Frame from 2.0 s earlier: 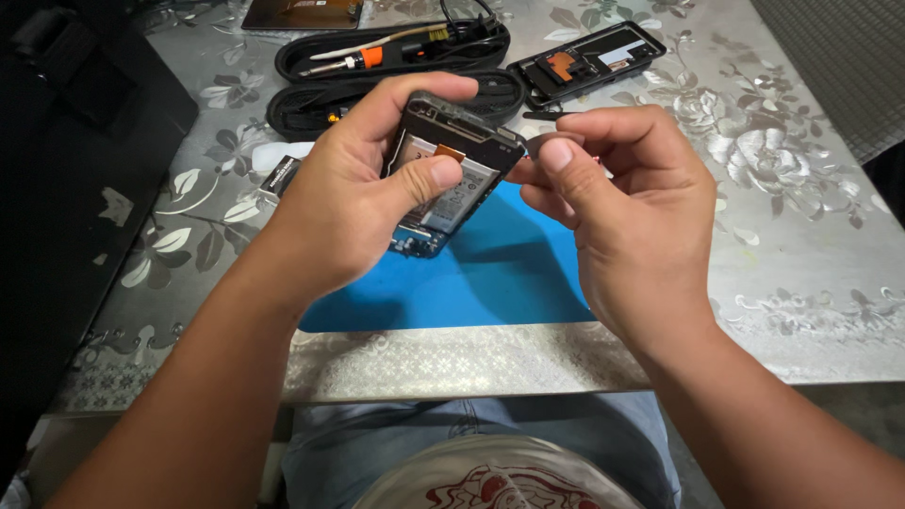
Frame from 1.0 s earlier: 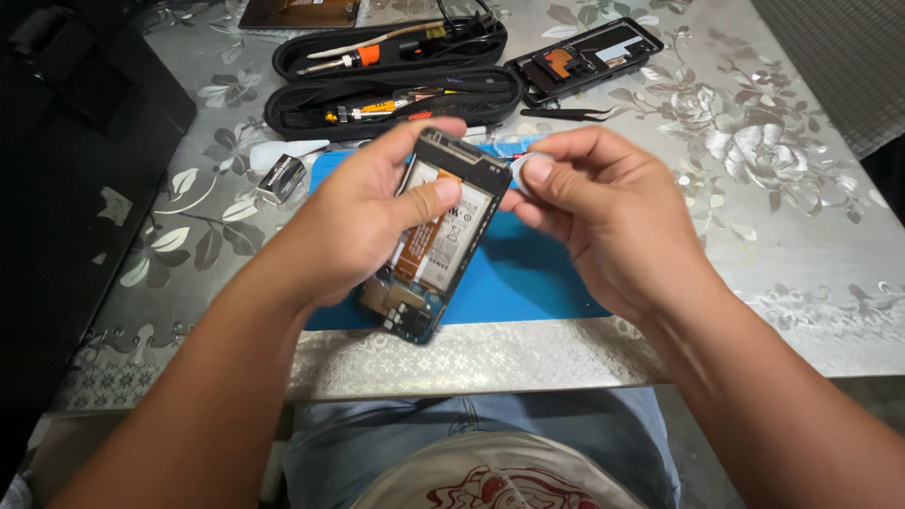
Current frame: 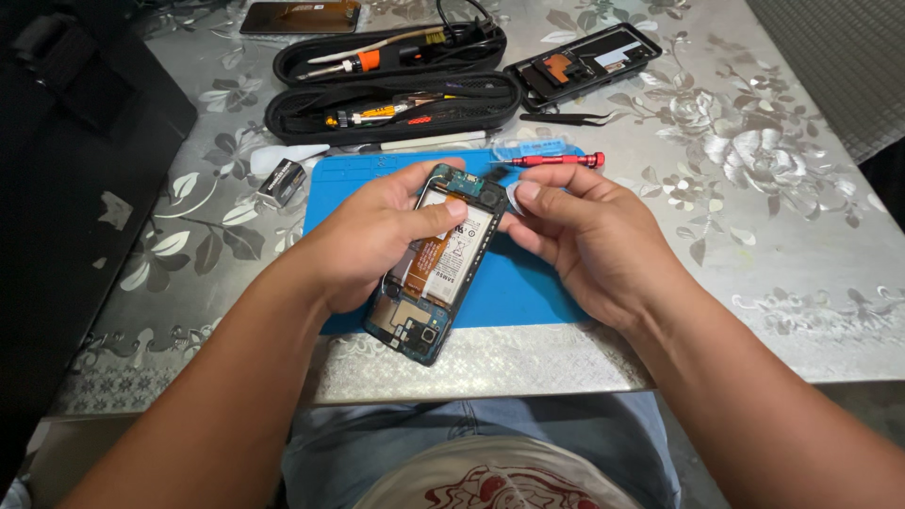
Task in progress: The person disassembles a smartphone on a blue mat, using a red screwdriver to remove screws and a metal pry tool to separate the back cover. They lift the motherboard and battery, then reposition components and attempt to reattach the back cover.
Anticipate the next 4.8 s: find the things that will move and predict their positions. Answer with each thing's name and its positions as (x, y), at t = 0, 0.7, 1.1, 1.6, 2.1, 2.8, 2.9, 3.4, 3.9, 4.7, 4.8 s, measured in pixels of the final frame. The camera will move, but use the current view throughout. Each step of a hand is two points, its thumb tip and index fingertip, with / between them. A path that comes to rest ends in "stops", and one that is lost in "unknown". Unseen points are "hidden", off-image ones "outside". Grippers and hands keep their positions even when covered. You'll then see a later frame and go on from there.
opened smartphone with exposed battery: (436, 264) (404, 250) (415, 265) (429, 251) (456, 232) (427, 243) stops
small metal pry pick: (516, 195) (563, 147) (554, 167) hidden hidden hidden hidden hidden hidden (570, 168) (570, 168)
small black plastic speaker cover: (484, 183) (517, 209) (517, 209) (510, 213) (523, 159) (504, 156) (503, 144) (507, 134) (547, 113) (544, 69) (538, 76)
left hand: (460, 206)/(475, 172) (457, 191)/(471, 189) (491, 265)/(471, 172) (487, 275)/(449, 186) (496, 264)/(483, 181) (483, 164)/(485, 137) (483, 154)/(481, 134) (471, 133)/(481, 150) (492, 155)/(490, 148) (500, 128)/(497, 120) (488, 138)/(486, 128)
right hand: (533, 186)/(528, 181) (566, 153)/(564, 138) (557, 183)/(559, 148) (523, 223)/(516, 197) (545, 166)/(548, 167) (529, 155)/(516, 152) (534, 151)/(517, 138) (551, 145)/(540, 134) (582, 121)/(578, 116) (561, 73)/(563, 60) (555, 88)/(550, 79)

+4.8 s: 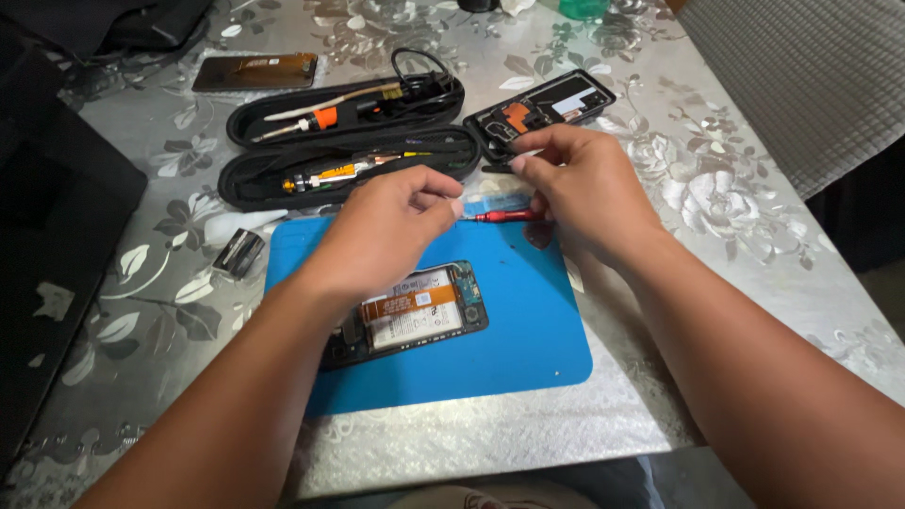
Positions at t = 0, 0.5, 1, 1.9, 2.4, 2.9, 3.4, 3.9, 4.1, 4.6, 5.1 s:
left hand: (456, 212)/(454, 199) (427, 316)/(417, 272) (441, 356)/(434, 271) (442, 362)/(462, 297) (440, 363)/(466, 284) (444, 363)/(463, 287) (444, 363)/(459, 288) (447, 365)/(448, 275) (447, 363)/(445, 271) (445, 366)/(441, 260) (417, 320)/(415, 282)
right hand: (518, 161)/(513, 150) (484, 267)/(480, 256) (483, 277)/(475, 266) (480, 272)/(471, 255) (481, 271)/(473, 255) (480, 272)/(470, 256) (481, 273)/(470, 255) (482, 273)/(471, 257) (482, 273)/(473, 255) (487, 277)/(473, 249) (476, 295)/(458, 253)

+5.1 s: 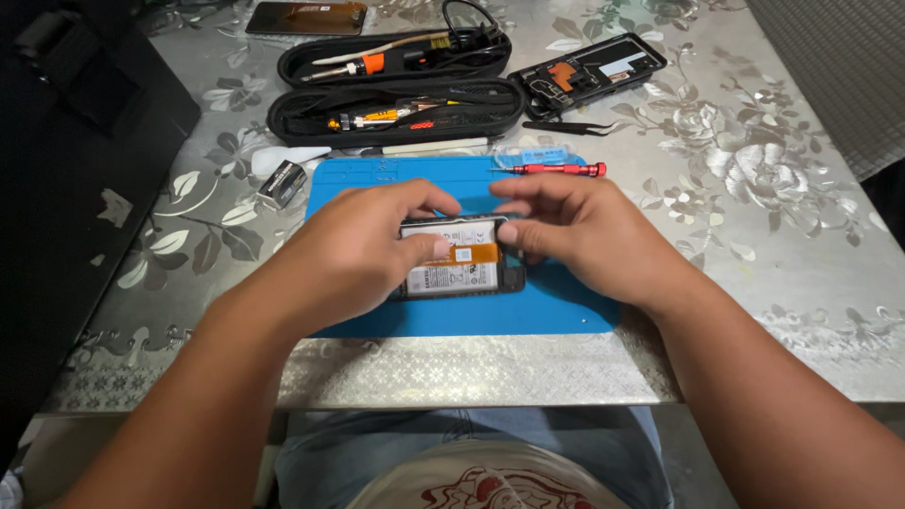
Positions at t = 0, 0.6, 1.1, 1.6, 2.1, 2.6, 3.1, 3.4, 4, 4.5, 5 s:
opened smartphone with exposed battery: (441, 262) (459, 155) (430, 163) (433, 166) (429, 167) (422, 148) (416, 134) (418, 132) (415, 133) (415, 135) (421, 141)
left hand: (450, 247)/(449, 213) (400, 160)/(362, 149) (428, 176)/(438, 145) (428, 176)/(446, 151) (421, 172)/(437, 150) (443, 198)/(417, 131) (441, 186)/(427, 139) (448, 187)/(445, 151) (450, 191)/(450, 163) (450, 191)/(445, 161) (469, 173)/(459, 137)
right hand: (508, 233)/(492, 192) (543, 171)/(527, 148) (506, 209)/(495, 187) (507, 216)/(499, 191) (507, 212)/(500, 194) (516, 195)/(520, 184) (529, 212)/(504, 193) (523, 224)/(510, 185) (527, 216)/(509, 180) (533, 209)/(514, 181) (533, 208)/(515, 185)

